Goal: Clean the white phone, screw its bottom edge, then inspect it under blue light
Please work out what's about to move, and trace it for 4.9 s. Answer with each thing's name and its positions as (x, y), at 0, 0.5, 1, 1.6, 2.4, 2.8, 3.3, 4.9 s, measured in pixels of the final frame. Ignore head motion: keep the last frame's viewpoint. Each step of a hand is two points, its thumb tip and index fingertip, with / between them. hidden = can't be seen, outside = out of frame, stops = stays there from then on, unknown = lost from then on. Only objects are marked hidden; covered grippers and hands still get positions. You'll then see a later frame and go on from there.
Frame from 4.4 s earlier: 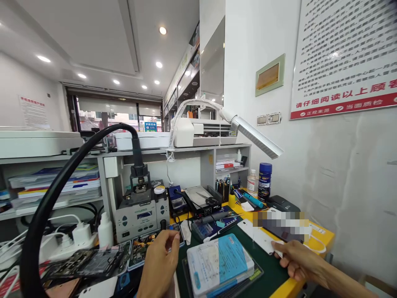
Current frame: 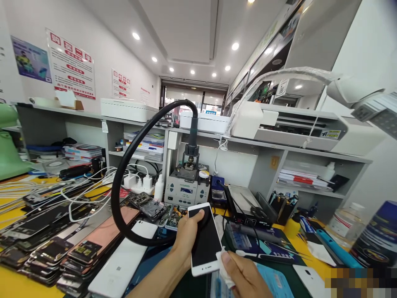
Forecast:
white smartphone: (204, 238) (227, 272) (219, 268) (213, 222) (219, 226) (217, 231) (233, 248) (214, 219)
small white cleaning wipe: (225, 267) (247, 236) (238, 237) (237, 245) (248, 237) (232, 247) (250, 237) (250, 232)
left hand: (207, 211)/(207, 214) (244, 248)/(249, 248) (232, 230)/(237, 252) (221, 219)/(222, 217) (226, 225)/(227, 218) (221, 218)/(224, 225) (235, 230)/(236, 234) (209, 210)/(201, 208)
right hand: (219, 253)/(232, 281) (247, 227)/(251, 251) (237, 230)/(245, 256) (233, 237)/(232, 268) (246, 227)/(249, 259) (233, 242)/(232, 267) (243, 235)/(232, 240) (246, 220)/(246, 243)

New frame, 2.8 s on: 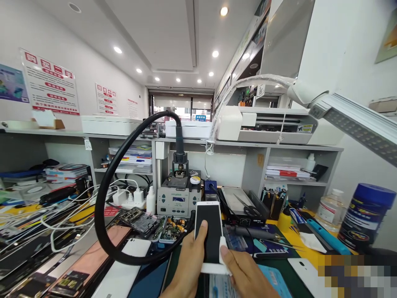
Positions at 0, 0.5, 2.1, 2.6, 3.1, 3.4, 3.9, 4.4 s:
white smartphone: (209, 237) (225, 252) (207, 224) (198, 231) (199, 231) (211, 243) (197, 229) (201, 232)
small white cleaning wipe: (224, 251) (240, 237) (240, 233) (233, 241) (230, 245) (239, 234) (222, 257) (227, 250)
left hand: (212, 223)/(217, 229) (224, 233)/(228, 236) (200, 216)/(193, 215) (206, 229)/(198, 221) (206, 229)/(200, 223) (216, 231)/(211, 226) (205, 222)/(204, 219) (210, 225)/(207, 224)
right hand: (224, 245)/(226, 271) (232, 237)/(224, 243) (234, 221)/(237, 244) (231, 234)/(223, 251) (232, 234)/(223, 254) (238, 224)/(235, 250) (224, 242)/(224, 271) (226, 235)/(229, 263)

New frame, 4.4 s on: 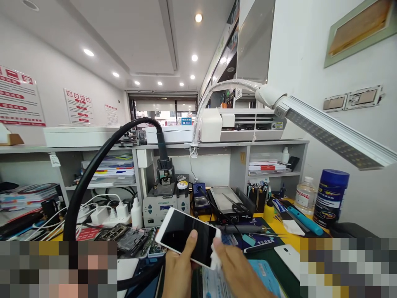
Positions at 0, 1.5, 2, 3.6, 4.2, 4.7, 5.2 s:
white smartphone: (189, 238) (197, 256) (214, 265) hidden hidden (211, 266) (217, 281)
small white cleaning wipe: (216, 252) (211, 280) (226, 247) hidden hidden (232, 237) (225, 242)
left hand: (198, 230)/(195, 229) (204, 229)/(204, 233) (219, 241)/(220, 242) unknown
right hand: (213, 237)/(219, 265) (210, 251)/(226, 285) (222, 234)/(227, 260) unknown

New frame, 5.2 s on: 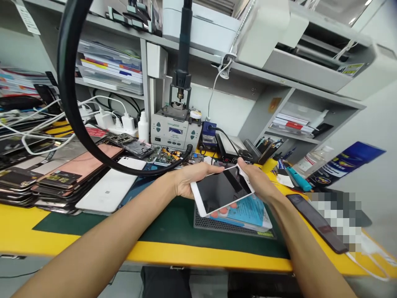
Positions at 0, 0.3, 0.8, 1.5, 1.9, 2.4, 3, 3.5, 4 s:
white smartphone: (223, 190) (224, 191) (217, 176) (189, 133) (201, 144) (211, 145) (210, 157) (198, 156) (210, 157)
small white cleaning wipe: (239, 166) (241, 168) (243, 164) (169, 191) stops
left hand: (228, 168)/(240, 184) (230, 169)/(244, 190) (221, 155)/(235, 170) (180, 116)/(200, 121) (206, 128)/(195, 134) (206, 130)/(199, 132) (211, 145)/(225, 152) unknown
right hand: (237, 158)/(237, 180) (237, 158)/(240, 182) (240, 157)/(248, 183) (207, 177)/(200, 160) (204, 164)/(202, 171) (228, 155)/(212, 168) (227, 160)/(215, 180) (216, 181)/(215, 170) (223, 176)/(218, 167)

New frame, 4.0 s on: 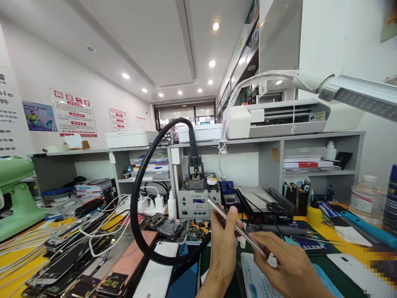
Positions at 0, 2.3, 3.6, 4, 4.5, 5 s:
white smartphone: (237, 228) (244, 247) (258, 256) (260, 256) stops
grey pen-shaped electric tool: hidden (309, 231) (294, 222) (296, 211) (309, 201) (308, 201)

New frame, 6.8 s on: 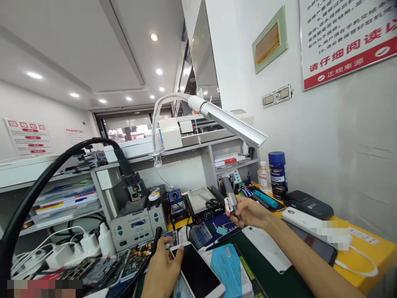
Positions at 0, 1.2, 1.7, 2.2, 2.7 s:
grey pen-shaped electric tool: (231, 197) (207, 217) (204, 219) (187, 211) (184, 213)
small shiny metal blade: (230, 202) (217, 223) (212, 208) (223, 211) (220, 217)
right hand: (230, 203)/(225, 205) (216, 215)/(212, 219) (216, 211)/(217, 215) (220, 216)/(221, 215) (222, 215)/(223, 211)

